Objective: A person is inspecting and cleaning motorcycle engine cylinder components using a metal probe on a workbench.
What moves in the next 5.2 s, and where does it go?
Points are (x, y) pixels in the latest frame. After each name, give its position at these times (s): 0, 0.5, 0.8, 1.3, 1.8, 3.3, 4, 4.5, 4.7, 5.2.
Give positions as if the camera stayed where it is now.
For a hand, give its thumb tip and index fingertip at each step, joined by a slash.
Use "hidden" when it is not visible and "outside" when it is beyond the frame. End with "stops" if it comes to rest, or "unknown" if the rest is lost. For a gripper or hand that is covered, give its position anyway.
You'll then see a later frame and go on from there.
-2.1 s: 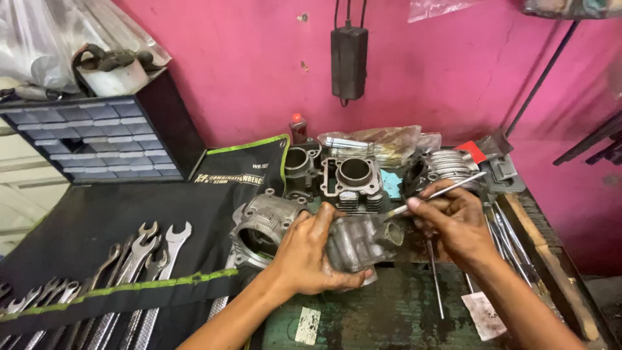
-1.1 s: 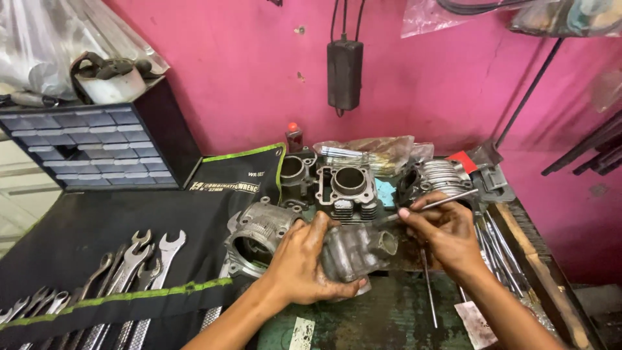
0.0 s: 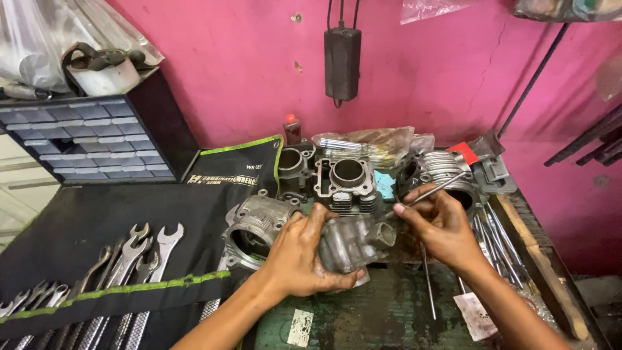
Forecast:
thin metal probe: (425, 195) (425, 198) (424, 196) (425, 197) (422, 200) (426, 204) (421, 192) (422, 195) (423, 195) (445, 191)

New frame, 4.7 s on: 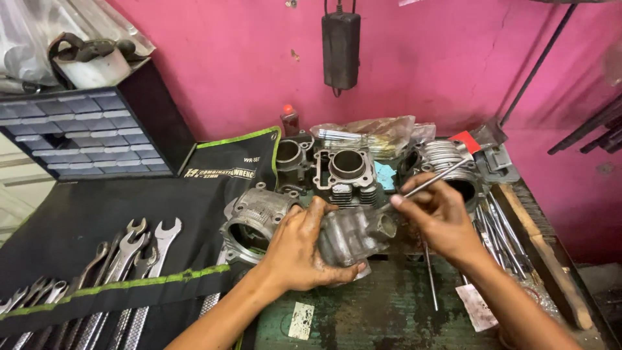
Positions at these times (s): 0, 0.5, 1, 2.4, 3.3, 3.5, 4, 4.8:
thin metal probe: (425, 185) (448, 180) (440, 226) (432, 222) (432, 225) (428, 237) (433, 240) (428, 247)
left hand: (361, 273)/(333, 216) (363, 267)/(335, 207) (384, 276)/(353, 213) (361, 246)/(340, 215) (354, 245)/(337, 213) stops
right hand: (396, 202)/(401, 190) (405, 195)/(414, 186) (399, 228)/(411, 221) (395, 223)/(403, 219) (405, 228)/(405, 220) (395, 239)/(397, 232) (396, 245)/(393, 238) (395, 250)/(393, 242)

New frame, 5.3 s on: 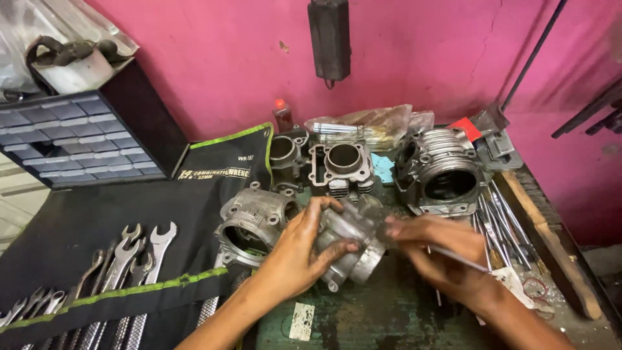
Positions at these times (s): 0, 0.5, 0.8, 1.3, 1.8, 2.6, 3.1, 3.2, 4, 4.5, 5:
thin metal probe: (433, 247) (440, 242) (441, 233) (449, 224) (459, 229) (448, 207) (451, 202) (454, 202) (453, 194) (451, 198) (461, 203)
left hand: (356, 247)/(341, 213) (354, 246)/(343, 213) (357, 249)/(343, 214) (354, 246)/(341, 214) (364, 278)/(346, 213) (366, 286)/(360, 199) (349, 284)/(349, 210) (355, 288)/(349, 214) (341, 307)/(347, 213) (335, 301)/(346, 215) (335, 295)/(342, 217)
right hand: (397, 245)/(395, 241) (405, 237)/(401, 235) (402, 235)/(403, 229) (405, 226)/(413, 219) (412, 226)/(417, 222) (414, 211)/(417, 198) (418, 216)/(422, 206) (419, 217)/(427, 225) (413, 212)/(420, 202) (412, 217)/(420, 209) (414, 217)/(423, 211)

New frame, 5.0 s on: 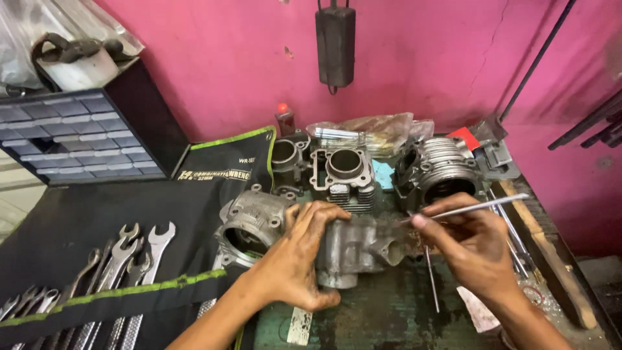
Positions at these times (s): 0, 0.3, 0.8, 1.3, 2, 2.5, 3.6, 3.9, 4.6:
left hand: (335, 299)/(344, 220) (341, 294)/(343, 221) (342, 289)/(351, 229) (335, 291)/(350, 231) (347, 304)/(346, 219) (345, 301)/(341, 218) (345, 300)/(338, 224) stops
right hand: (414, 222)/(423, 217) (415, 213)/(422, 210) (414, 216)/(421, 210) (414, 215)/(418, 210) (421, 213)/(428, 210) (421, 205)/(430, 205) (420, 208)/(427, 204) (424, 203)/(430, 205) (419, 210)/(427, 206)

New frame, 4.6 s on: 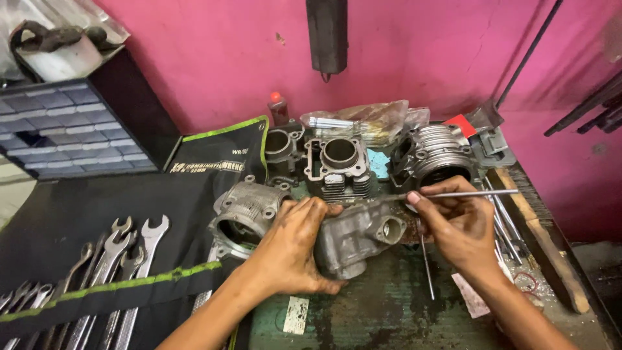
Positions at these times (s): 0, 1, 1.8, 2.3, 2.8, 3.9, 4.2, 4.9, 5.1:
thin metal probe: (448, 194) (447, 195) (449, 194) (452, 194) (454, 191) (468, 189) (461, 200) (439, 202) (443, 201)
right hand: (413, 199)/(422, 195) (408, 201)/(417, 197) (412, 195)/(421, 194) (414, 199)/(422, 197) (417, 198)/(426, 193) (426, 198)/(438, 195) (412, 208)/(423, 205) (398, 213)/(402, 207) (399, 209)/(406, 206)

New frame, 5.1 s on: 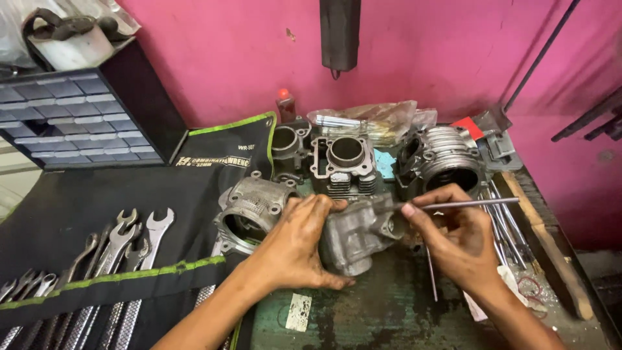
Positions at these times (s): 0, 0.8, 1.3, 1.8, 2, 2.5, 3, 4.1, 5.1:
grey aluminium cylinder block with side port: (356, 234) (359, 232) (358, 232) (355, 229) (349, 224) (350, 215) (350, 214) (353, 225) (352, 225)
thin metal probe: (451, 204) (429, 229) (436, 209) (436, 192) (431, 183) (432, 166) (431, 172) (426, 185) (431, 182)
left hand: (347, 291)/(340, 212) (362, 289)/(347, 209) (361, 290)/(351, 207) (378, 283)/(344, 194) (366, 273)/(344, 185) (360, 262)/(346, 166) (359, 265)/(343, 175) (354, 275)/(347, 183) (354, 275)/(348, 188)
right hand: (406, 210)/(414, 207) (384, 234)/(391, 229) (396, 219)/(401, 212) (400, 200)/(407, 198) (397, 192)/(404, 188) (401, 174)/(409, 169) (393, 179)/(403, 177) (398, 191)/(409, 186) (398, 192)/(406, 186)

